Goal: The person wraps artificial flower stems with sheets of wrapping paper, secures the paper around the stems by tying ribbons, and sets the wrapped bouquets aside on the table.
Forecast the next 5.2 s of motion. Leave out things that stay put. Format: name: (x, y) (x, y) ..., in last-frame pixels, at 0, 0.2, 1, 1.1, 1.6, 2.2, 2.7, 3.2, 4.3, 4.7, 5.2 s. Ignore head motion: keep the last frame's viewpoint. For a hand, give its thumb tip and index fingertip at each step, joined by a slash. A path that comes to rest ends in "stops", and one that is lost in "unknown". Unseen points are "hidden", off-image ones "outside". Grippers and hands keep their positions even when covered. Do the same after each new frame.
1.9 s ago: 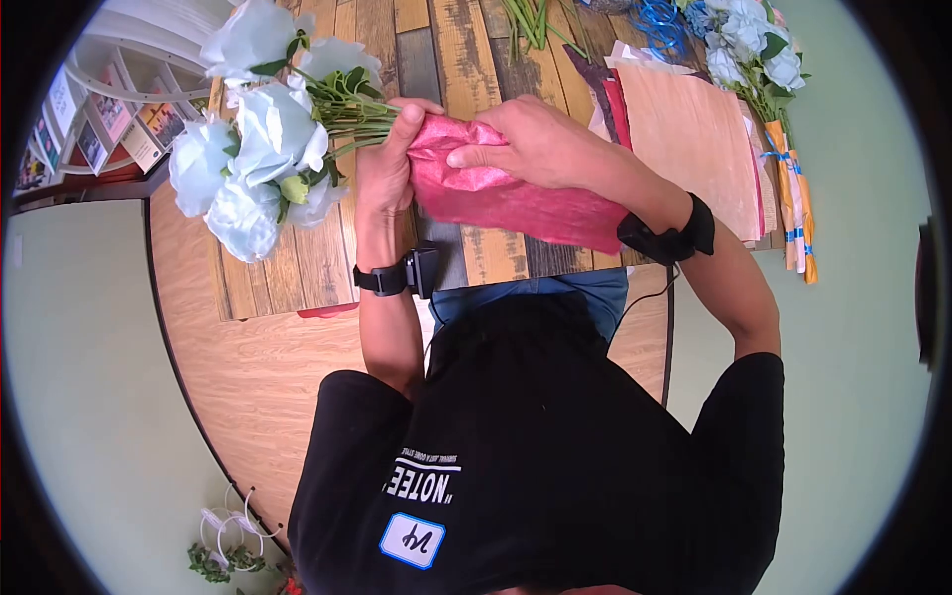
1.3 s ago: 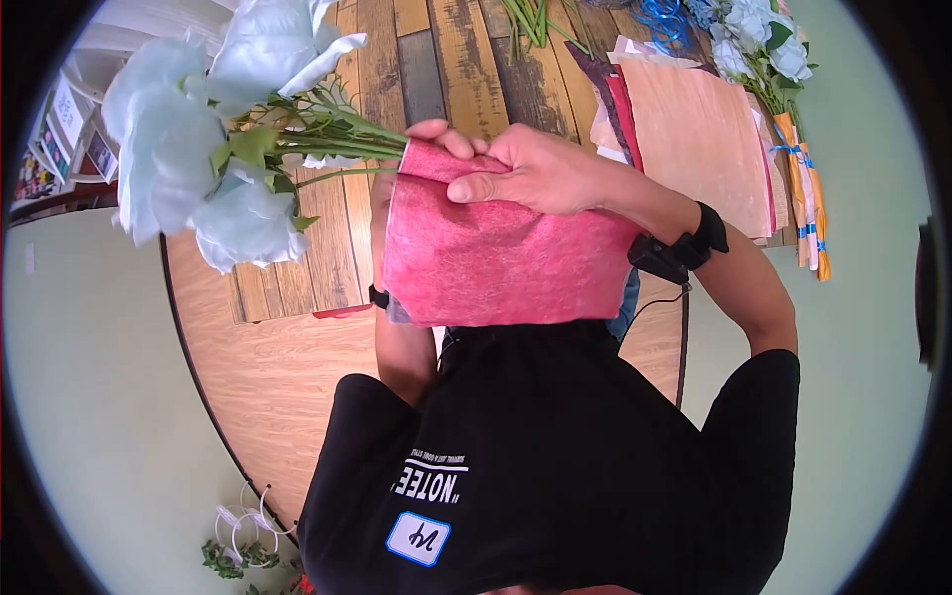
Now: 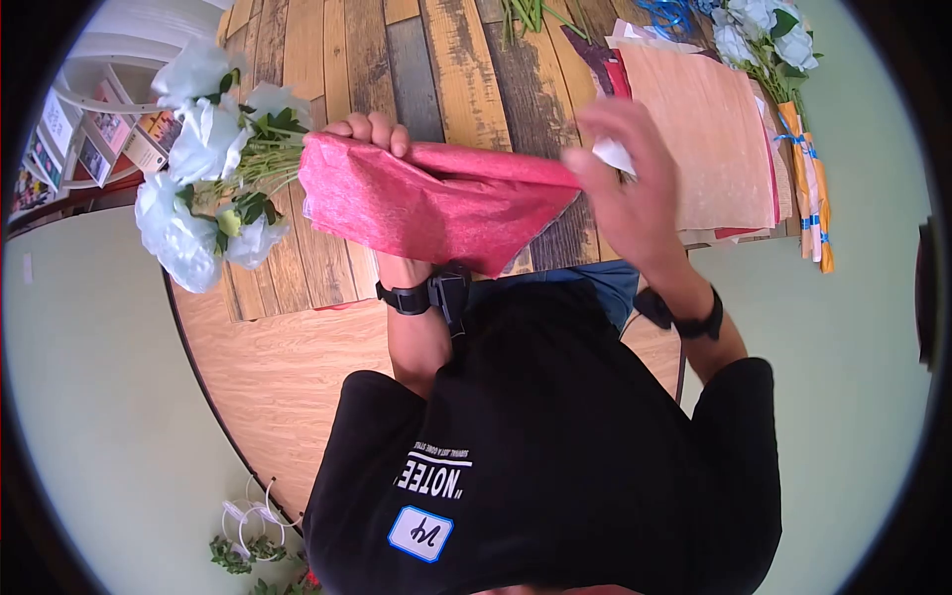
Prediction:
pale blue and white artificial flower bunch: (245, 167) (234, 173) (185, 218) (193, 217) (236, 181) (274, 161) (283, 162) (286, 148) (316, 178) (294, 160) (305, 154)
pink-red wrapping paper sheet: (434, 196) (438, 180) (413, 145) (441, 131) (458, 164) (487, 191) (466, 169) (473, 160) (549, 175) (535, 184) (530, 202)
left hand: (304, 146)/(340, 131) (296, 139)/(315, 115) (245, 175)/(265, 129) (254, 170)/(273, 120) (308, 175)/(347, 119) (335, 166)/(380, 130) (346, 154)/(398, 126) (365, 140)/(427, 129) (492, 142)/(482, 125) (487, 154)/(477, 134) (470, 171)/(472, 156)
right hand: (566, 158)/(574, 127) (570, 207)/(561, 190) (661, 212)/(598, 130) (586, 281)/(600, 119) (488, 167)/(501, 152) (509, 163)/(519, 157) (484, 207)/(495, 179) (497, 184)/(522, 172) (527, 142)/(542, 119) (529, 170)/(551, 170) (529, 200)/(543, 204)

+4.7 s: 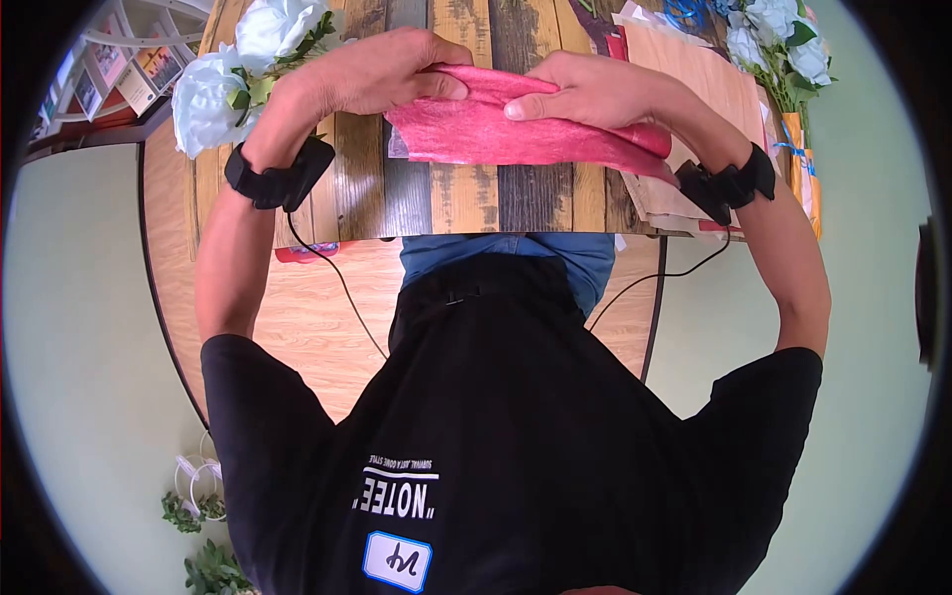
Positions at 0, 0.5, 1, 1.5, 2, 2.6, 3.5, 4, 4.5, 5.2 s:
pale blue and white artificial flower bunch: (268, 77) (281, 75) (301, 75) (311, 63) (303, 76) (294, 64) (303, 55) (380, 5) (248, 8) (269, 34)
pink-red wrapping paper sheet: (513, 131) (505, 152) (514, 166) (512, 140) (494, 162) (506, 178) (502, 167) (513, 135) (414, 169) (423, 124)
left hand: (466, 92)/(460, 75) (447, 112)/(452, 97) (446, 113)/(467, 98) (451, 114)/(476, 98) (437, 122)/(458, 107) (446, 130)/(455, 113) (445, 116)/(487, 97) (347, 145)/(370, 121) (328, 91)/(395, 37) (319, 55)/(366, 61)
right hand: (507, 113)/(533, 123) (504, 147)/(520, 158) (526, 154)/(534, 159) (522, 161)/(531, 173) (510, 145)/(515, 117) (490, 148)/(496, 149) (486, 139)/(486, 162) (512, 110)/(491, 136) (421, 144)/(404, 164) (464, 243)/(481, 155)

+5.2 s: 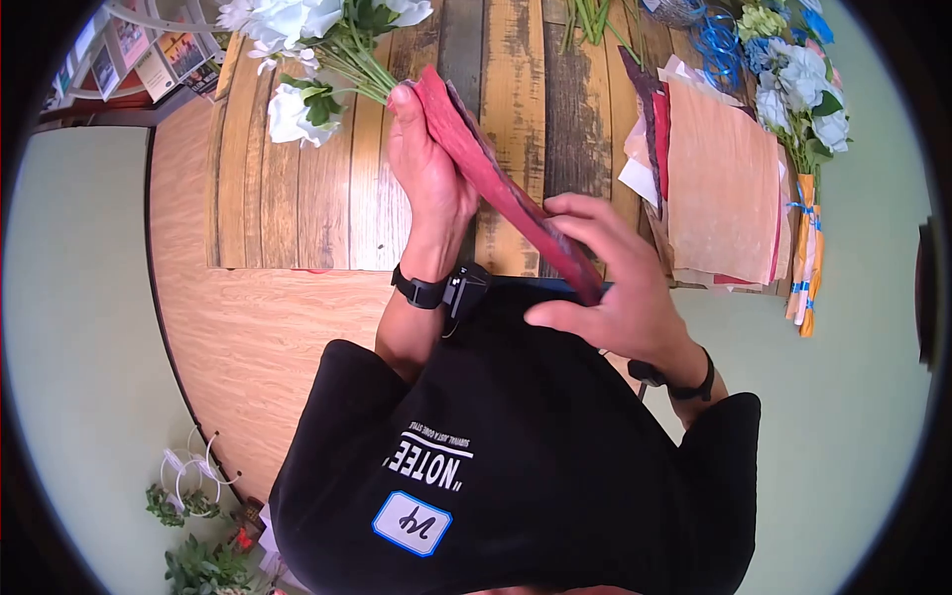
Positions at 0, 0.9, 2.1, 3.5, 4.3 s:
pale blue and white artificial flower bunch: (339, 52) (394, 85) (406, 90) (408, 88) (445, 68)
pink-red wrapping paper sheet: (503, 186) (523, 207) (516, 236) (516, 247) (529, 223)
left hand: (393, 88)/(442, 103) (452, 132)/(493, 133) (463, 128)/(480, 146) (456, 119)/(493, 108) (516, 108)/(511, 112)
right hand: (534, 308)/(555, 224) (523, 191)/(540, 191) (510, 186)/(517, 209) (513, 195)/(500, 211) (529, 221)/(520, 255)

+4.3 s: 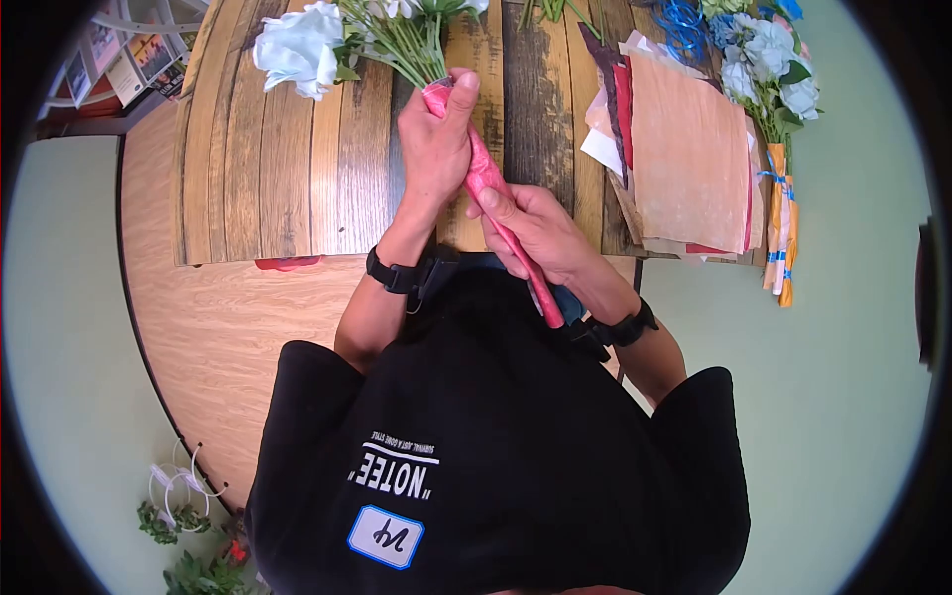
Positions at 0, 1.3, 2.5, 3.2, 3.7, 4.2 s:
pale blue and white artificial flower bunch: (399, 42) (393, 41) (397, 6) outside outside outside
pink-red wrapping paper sheet: (488, 190) (478, 184) (477, 173) (474, 161) (480, 171) (480, 211)
left hand: (470, 76)/(467, 84) (446, 72)/(468, 74) (457, 60)/(484, 62) (440, 39)/(464, 44) (477, 47)/(497, 61) (525, 91)/(528, 120)
right hand: (487, 187)/(480, 224) (457, 224)/(492, 240) (462, 212)/(481, 236) (477, 203)/(470, 232) (454, 193)/(478, 224) (495, 77)/(506, 67)

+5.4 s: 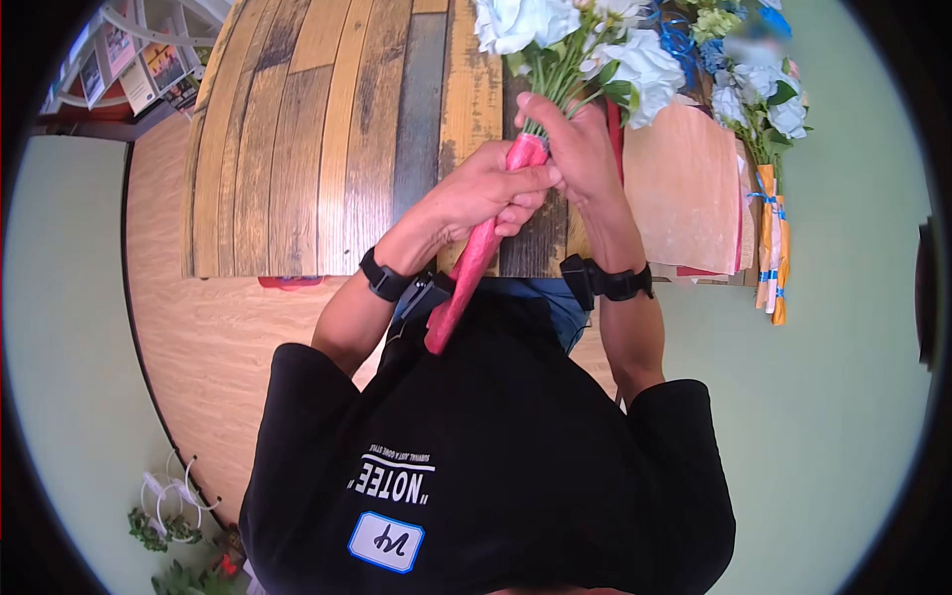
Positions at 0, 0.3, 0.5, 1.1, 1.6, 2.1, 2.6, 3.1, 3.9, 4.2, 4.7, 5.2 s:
pale blue and white artificial flower bunch: (562, 71) (563, 87) (558, 85) (553, 97) (490, 47) (430, 43) (427, 24) (386, 41) (374, 36) (348, 36) (367, 20) (353, 48)
pink-red wrapping paper sheet: (485, 241) (481, 246) (481, 243) (476, 245) (474, 179) (476, 175) (485, 193) (465, 192) (436, 163) (419, 161) (422, 181) (394, 220)
left hand: (558, 171)/(536, 188) (558, 178)/(556, 197) (557, 168)/(557, 191) (556, 174)/(534, 187) (506, 61)/(519, 74) (478, 55)/(493, 65) (479, 74)/(496, 83) (441, 89)/(460, 97) (412, 86)/(428, 85) (393, 100)/(409, 99) (385, 96)/(406, 96) (358, 128)/(378, 126)
right hand: (526, 100)/(525, 119) (528, 115)/(525, 134) (528, 101)/(523, 122) (525, 121)/(498, 137) (476, 225)/(461, 209) (468, 219)/(471, 248) (466, 220)/(480, 247) (468, 207)/(461, 232) (435, 188)/(444, 203) (419, 190)/(426, 185) (430, 214)/(443, 201) (702, 99)/(709, 93)

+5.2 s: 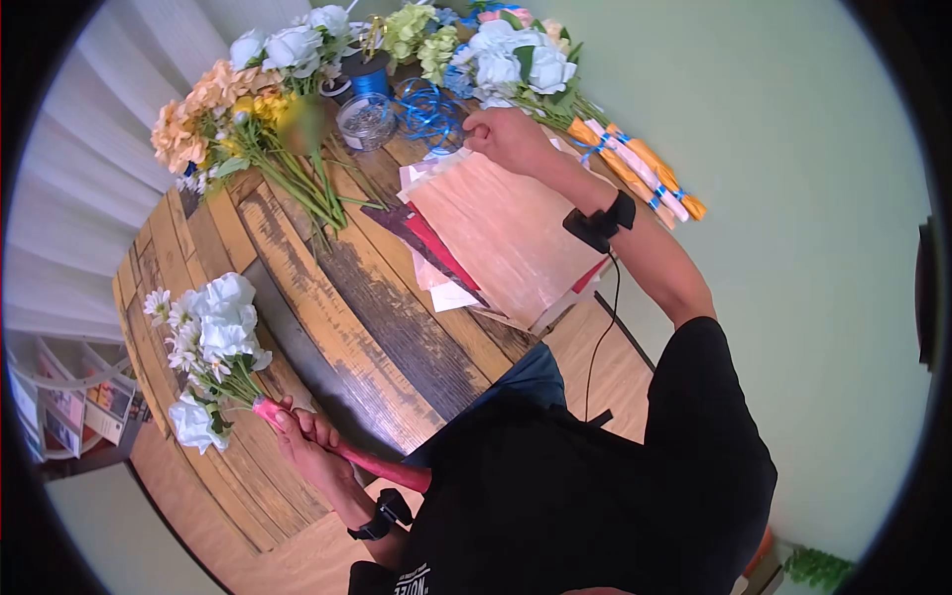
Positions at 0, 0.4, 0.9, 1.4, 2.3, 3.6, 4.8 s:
pale blue and white artificial flower bunch: (223, 364) (233, 361) (237, 360) (239, 358) (242, 366) (263, 371) (235, 402)
pink-red wrapping paper sheet: (345, 451) (351, 447) (350, 443) (353, 450) (356, 458) (362, 471) (357, 473)
blue curling ribbon: (428, 113) (424, 110) (423, 110) (424, 90) (397, 58) (362, 323) (413, 341)
left hand: (273, 415)/(283, 399) (286, 412)/(298, 397) (288, 408)/(301, 394) (292, 409)/(306, 394) (297, 414)/(313, 399) (328, 427)/(338, 415) (303, 426)/(304, 422)
right hand: (468, 146)/(470, 132) (436, 153)/(440, 144) (423, 142)/(426, 139) (447, 24)/(444, 30) outside (342, 429)/(320, 403) (366, 420)/(347, 417)

